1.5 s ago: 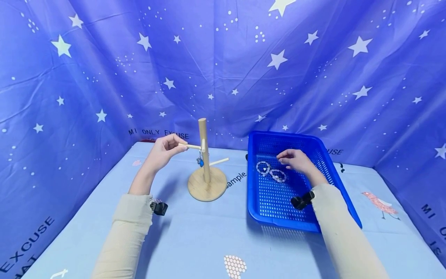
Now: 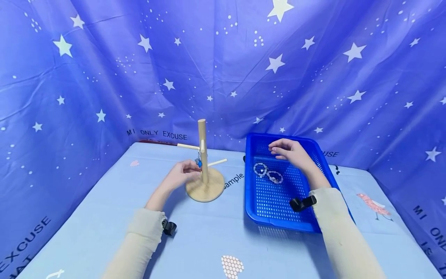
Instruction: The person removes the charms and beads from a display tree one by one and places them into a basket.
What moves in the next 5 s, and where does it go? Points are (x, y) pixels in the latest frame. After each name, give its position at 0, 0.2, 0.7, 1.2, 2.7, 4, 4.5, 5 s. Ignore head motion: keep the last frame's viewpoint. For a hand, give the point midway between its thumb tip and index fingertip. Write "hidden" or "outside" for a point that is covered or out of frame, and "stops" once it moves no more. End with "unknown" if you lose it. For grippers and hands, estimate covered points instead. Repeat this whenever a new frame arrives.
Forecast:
blue charm keychain: (199, 162) (199, 162) (199, 162) (199, 162) (199, 162) (213, 166) (213, 168) (214, 172)
left hand: (202, 173) (205, 174) (206, 173) (210, 172) (212, 172) (191, 151) (192, 157) (191, 158)
right hand: (275, 147) (275, 147) (274, 149) (269, 152) (224, 156) (219, 158) (220, 160) (223, 163)

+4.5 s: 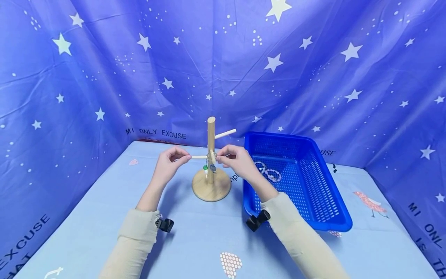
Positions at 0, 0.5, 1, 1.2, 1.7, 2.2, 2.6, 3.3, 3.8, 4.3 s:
blue charm keychain: (213, 165) (213, 169) (214, 175) (218, 174) (239, 171) (258, 170) (259, 178) (262, 191) stops
right hand: (219, 158) (222, 161) (222, 165) (226, 165) (248, 161) (266, 162) (270, 170) (268, 182) (268, 170) (258, 149)

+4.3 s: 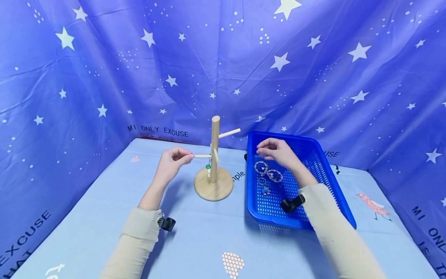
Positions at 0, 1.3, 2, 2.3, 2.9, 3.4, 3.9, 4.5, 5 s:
wooden display tree: (215, 164) (213, 166) (213, 166) (213, 167) (208, 164) (206, 162) stops
green and white charm keychain: (208, 167) (208, 167) (208, 167) (208, 167) (208, 167) (203, 172) (203, 172) (203, 173) (204, 175)
left hand: (195, 155) (194, 160) (209, 147) (211, 149) (202, 151) (193, 154) stops
right hand: (262, 149) (242, 139) (234, 158) (226, 166) (213, 173) (210, 166) stops

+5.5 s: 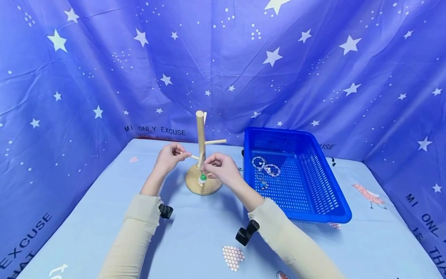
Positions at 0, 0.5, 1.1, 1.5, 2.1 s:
green and white charm keychain: (203, 177) (212, 176) (246, 164) (264, 167) (277, 183)
right hand: (207, 166) (216, 165) (254, 151) (271, 155) (282, 172)

